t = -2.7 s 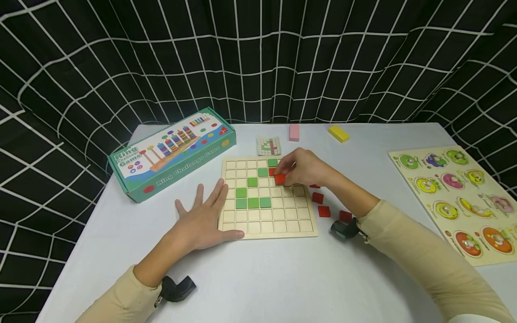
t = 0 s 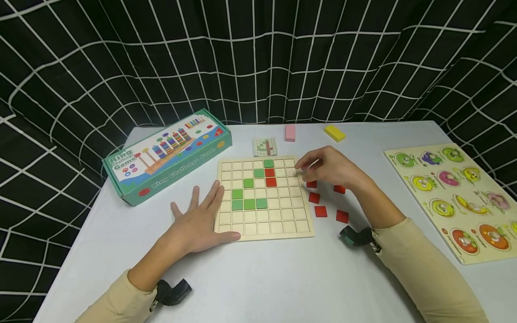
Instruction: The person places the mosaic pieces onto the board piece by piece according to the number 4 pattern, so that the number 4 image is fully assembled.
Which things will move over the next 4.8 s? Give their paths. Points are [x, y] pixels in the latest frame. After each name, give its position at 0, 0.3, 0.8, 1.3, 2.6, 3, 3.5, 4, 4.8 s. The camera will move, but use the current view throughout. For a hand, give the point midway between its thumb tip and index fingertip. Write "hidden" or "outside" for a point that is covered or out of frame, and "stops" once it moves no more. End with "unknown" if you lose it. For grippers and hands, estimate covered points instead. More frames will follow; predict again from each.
red square mosaic tile: [312, 184] [312, 184] [312, 184] [312, 184] [312, 182] [311, 181] [309, 181] [302, 181] [283, 187]
right hand: [304, 173] [309, 173] [316, 178] [316, 183] [318, 183] [317, 182] [314, 182] [308, 183] [288, 188]

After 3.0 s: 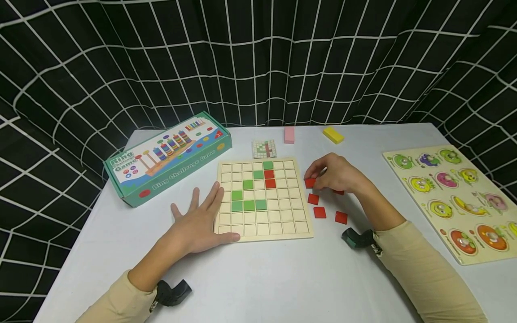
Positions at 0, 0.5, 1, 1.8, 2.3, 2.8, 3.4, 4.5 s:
red square mosaic tile: [310, 182] [307, 182] [301, 182] [282, 188] [274, 192] stops
right hand: [316, 183] [313, 183] [307, 184] [287, 189] [281, 194] [278, 196] [277, 196] [287, 190]

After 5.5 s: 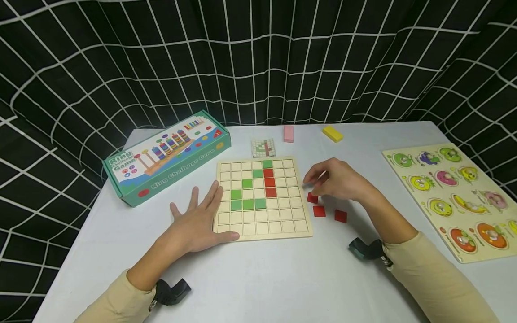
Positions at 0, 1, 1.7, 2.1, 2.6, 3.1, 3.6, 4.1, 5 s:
red square mosaic tile: [313, 198] [312, 199] [313, 199] [314, 199] [314, 198] [314, 197] [313, 195] [308, 192] [284, 194]
right hand: [315, 189] [319, 200] [320, 200] [321, 199] [320, 200] [320, 199] [319, 197] [314, 193] [290, 197]

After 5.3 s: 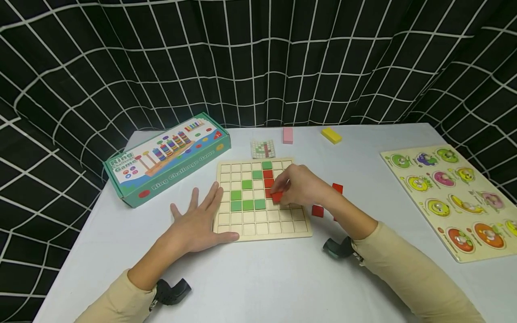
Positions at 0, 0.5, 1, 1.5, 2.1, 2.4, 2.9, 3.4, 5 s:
right hand: [282, 200] [280, 203] [277, 205] [277, 204] [291, 200] [300, 201] [314, 204] [324, 207] [324, 211]

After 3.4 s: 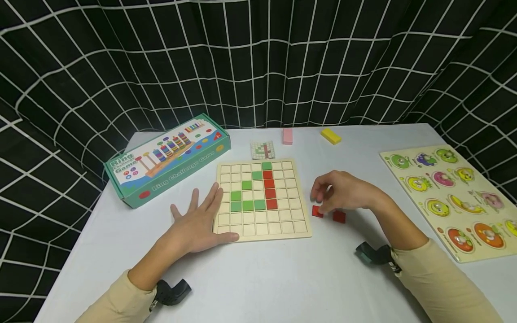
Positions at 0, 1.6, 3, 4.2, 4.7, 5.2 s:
red square mosaic tile: [317, 212] [316, 209] [315, 205] [305, 199] [292, 202] [283, 208]
right hand: [324, 208] [323, 211] [322, 209] [311, 201] [300, 204] [289, 212]

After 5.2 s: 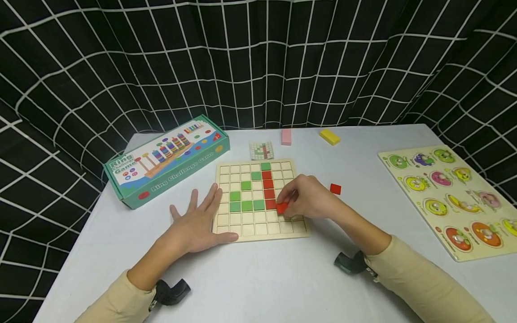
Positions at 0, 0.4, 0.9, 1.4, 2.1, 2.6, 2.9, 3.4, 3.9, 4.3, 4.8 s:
red square mosaic tile: [282, 208] [276, 213] [274, 214] stops
right hand: [288, 212] [284, 216] [279, 217] [278, 218] [286, 209] [307, 192] [316, 187] [327, 181] [336, 182] [339, 187] [340, 191]

